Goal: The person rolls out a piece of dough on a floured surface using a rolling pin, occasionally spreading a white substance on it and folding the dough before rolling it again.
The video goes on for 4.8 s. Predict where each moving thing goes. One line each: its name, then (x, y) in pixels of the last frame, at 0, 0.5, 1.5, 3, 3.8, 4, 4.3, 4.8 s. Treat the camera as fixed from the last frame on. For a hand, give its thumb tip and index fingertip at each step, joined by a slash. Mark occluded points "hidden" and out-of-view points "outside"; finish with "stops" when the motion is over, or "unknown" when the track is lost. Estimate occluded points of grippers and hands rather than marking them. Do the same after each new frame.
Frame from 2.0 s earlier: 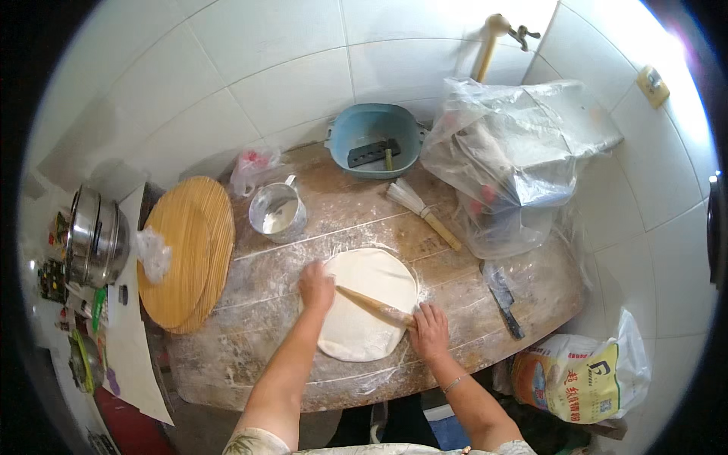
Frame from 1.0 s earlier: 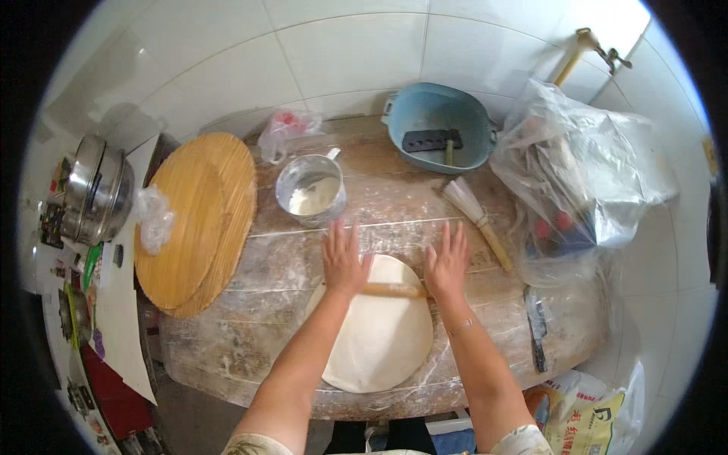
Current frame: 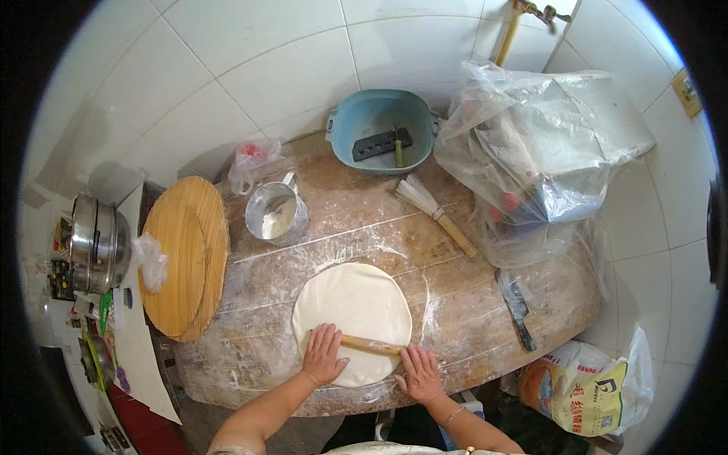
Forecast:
wooden rolling pin: (369, 345) (386, 288) (393, 326) (391, 319) (392, 333) (363, 366) (384, 338) (374, 368)
round sheet of dough: (353, 322) (353, 322) (353, 322) (353, 322) (364, 310) (353, 325) stops
left hand: (346, 358)/(337, 329) (373, 278)/(362, 249) (377, 317)/(375, 288) (385, 302)/(376, 269) (329, 347)/(327, 350) (325, 375)/(311, 361) (368, 328)/(350, 299) (354, 382)/(343, 350)
right hand: (396, 376)/(407, 346) (410, 284)/(428, 255) (418, 323)/(430, 300) (415, 317)/(435, 292) (429, 356)/(431, 343) (408, 375)/(406, 360) (417, 326)/(428, 302) (402, 386)/(417, 361)

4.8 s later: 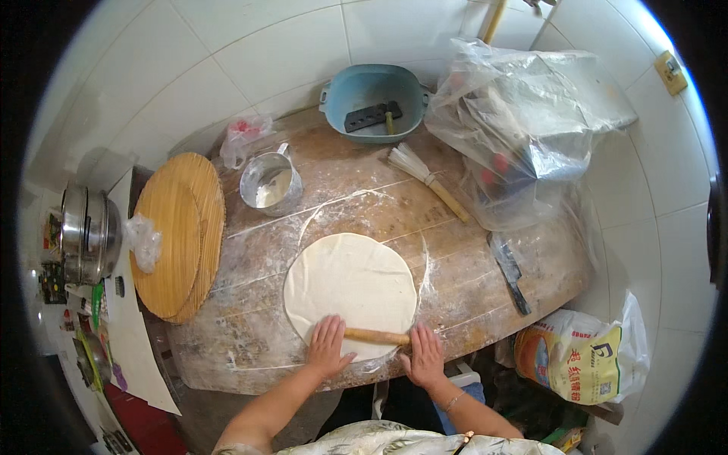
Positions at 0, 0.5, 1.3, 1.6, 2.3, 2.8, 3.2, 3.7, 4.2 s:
wooden rolling pin: (373, 337) (389, 288) (371, 246) (385, 303) (383, 322) (388, 275) (384, 324) (440, 273) (438, 275)
round sheet of dough: (350, 296) (350, 296) (350, 296) (350, 296) (350, 296) (350, 296) (350, 296) (359, 280) (319, 271)
left hand: (353, 353)/(341, 320) (376, 277)/(363, 245) (353, 240)/(336, 213) (366, 324)/(355, 292) (360, 341)/(352, 312) (374, 236)/(359, 208) (366, 325)/(358, 299) (327, 244)/(321, 243) (271, 297)/(276, 296)
right hand: (401, 354)/(416, 327) (418, 285)/(433, 260) (394, 229)/(407, 204) (411, 319)/(427, 291) (420, 328)/(426, 315) (427, 242)/(448, 221) (418, 331)/(422, 316) (432, 315)/(439, 315) (433, 316)/(441, 315)

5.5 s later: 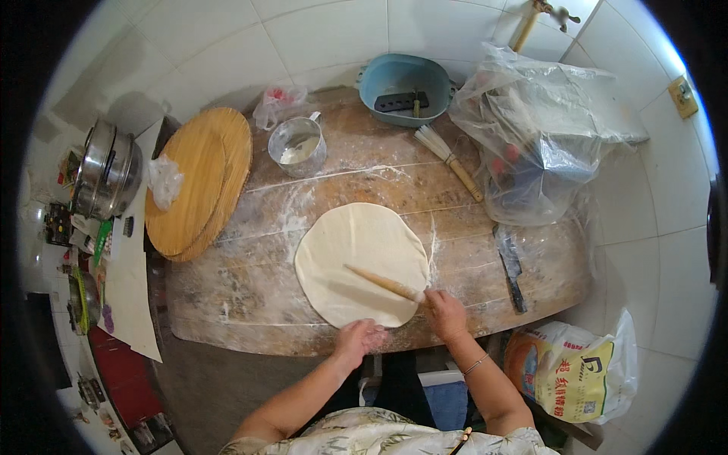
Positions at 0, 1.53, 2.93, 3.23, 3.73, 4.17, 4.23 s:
wooden rolling pin: (388, 284) (390, 249) (401, 235) (390, 279) (346, 215) (349, 290) (345, 283)
left hand: (367, 320)/(375, 322) (371, 252)/(364, 223) (389, 229)/(378, 198) (369, 304)/(358, 275) (319, 207)/(298, 188) (330, 314)/(310, 288) (326, 301)/(305, 276)
right hand: (423, 308)/(426, 290) (415, 250)/(425, 230) (425, 224)/(444, 202) (414, 283)/(422, 267) (368, 182)/(386, 159) (381, 289)/(383, 272) (375, 279)/(375, 261)

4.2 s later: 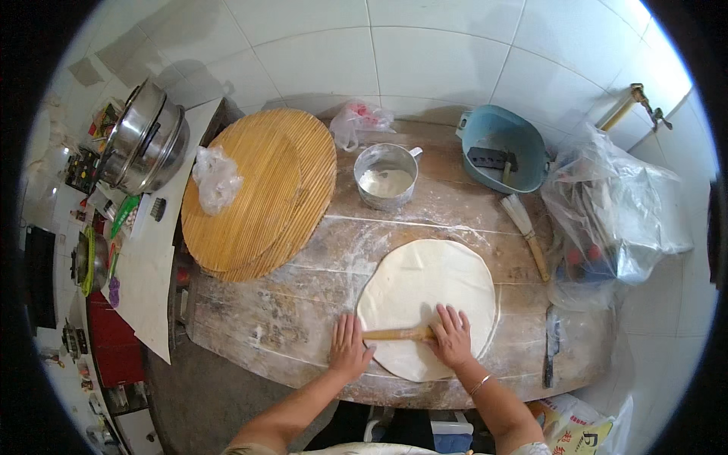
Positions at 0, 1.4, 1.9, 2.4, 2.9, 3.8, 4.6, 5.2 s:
wooden rolling pin: (398, 334) (378, 335) (424, 335) (404, 362) (455, 333) (474, 290) (488, 316) (465, 316)
round sheet of dough: (427, 307) (427, 307) (427, 307) (427, 307) (427, 307) (427, 307) (430, 285) (430, 309)
left hand: (373, 346)/(357, 318) (353, 342)/(344, 312) (407, 315)/(404, 283) (380, 363)/(381, 335) (444, 309)/(450, 277) (460, 264)/(462, 234) (370, 257)/(361, 254) (367, 336)/(367, 338)
right hand: (429, 336)/(434, 319) (403, 350)/(415, 328) (458, 322)/(477, 300) (428, 379)/(442, 359) (487, 328)/(511, 312) (506, 280)/(522, 262) (488, 353)/(498, 346) (474, 351)/(485, 343)

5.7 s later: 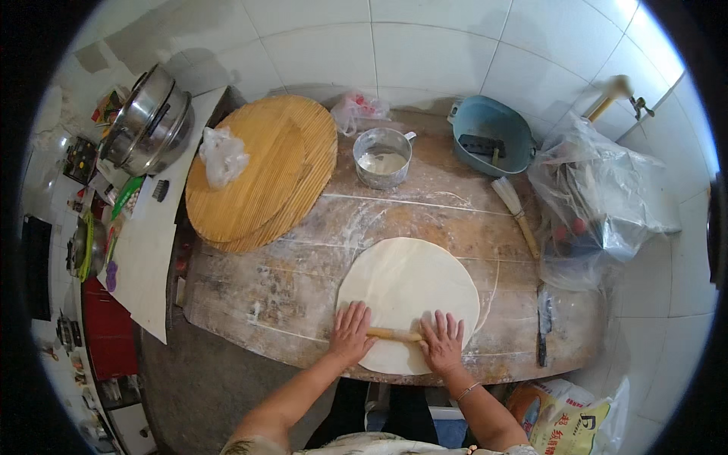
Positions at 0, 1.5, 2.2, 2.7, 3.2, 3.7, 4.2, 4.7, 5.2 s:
wooden rolling pin: (395, 334) (367, 314) (385, 234) (365, 319) (425, 250) (424, 232) (414, 278) (380, 245) (373, 317)
left hand: (375, 334)/(367, 304) (340, 330)/(331, 299) (356, 204)/(345, 183) (339, 334)/(332, 303) (401, 234)/(399, 206) (397, 223)/(386, 199) (387, 300)/(381, 272) (355, 242)/(343, 216) (345, 334)/(333, 305)
right hand: (423, 340)/(428, 318) (387, 323)/(397, 300) (415, 216)/(438, 199) (391, 329)/(401, 311) (464, 230)/(478, 212) (453, 212)/(469, 193) (439, 284)/(448, 266) (400, 245)/(419, 221) (398, 318)/(400, 295)

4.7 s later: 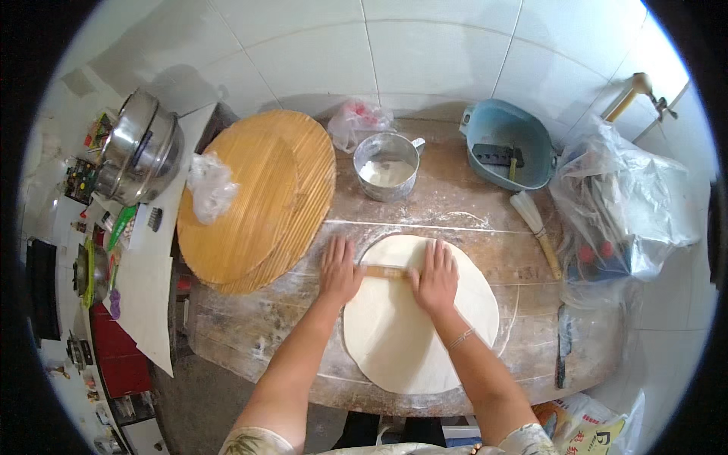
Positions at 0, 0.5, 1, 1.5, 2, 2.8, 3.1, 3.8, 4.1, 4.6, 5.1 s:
wooden rolling pin: (387, 272) (381, 348) (377, 284) (368, 366) (391, 327) (404, 371) (436, 300) (443, 286) (458, 304) (464, 285) (491, 248)
left hand: (360, 269)/(346, 241) (353, 364)/(339, 336) (346, 267)/(334, 237) (342, 385)/(328, 356) (368, 310)/(349, 280) (398, 331)/(396, 304) (418, 325)/(417, 290) (432, 307)/(428, 269) (442, 321)/(442, 290) (437, 260)/(432, 235) (392, 205)/(392, 200)
right hand: (408, 271)/(429, 244) (408, 348)/(410, 324) (402, 257)/(428, 233) (399, 377)/(408, 359) (423, 310)/(443, 285) (436, 379)/(438, 365) (467, 319)/(477, 294) (464, 310)/(478, 288) (481, 332)/(491, 318) (489, 309)/(503, 296) (499, 286)/(511, 278)

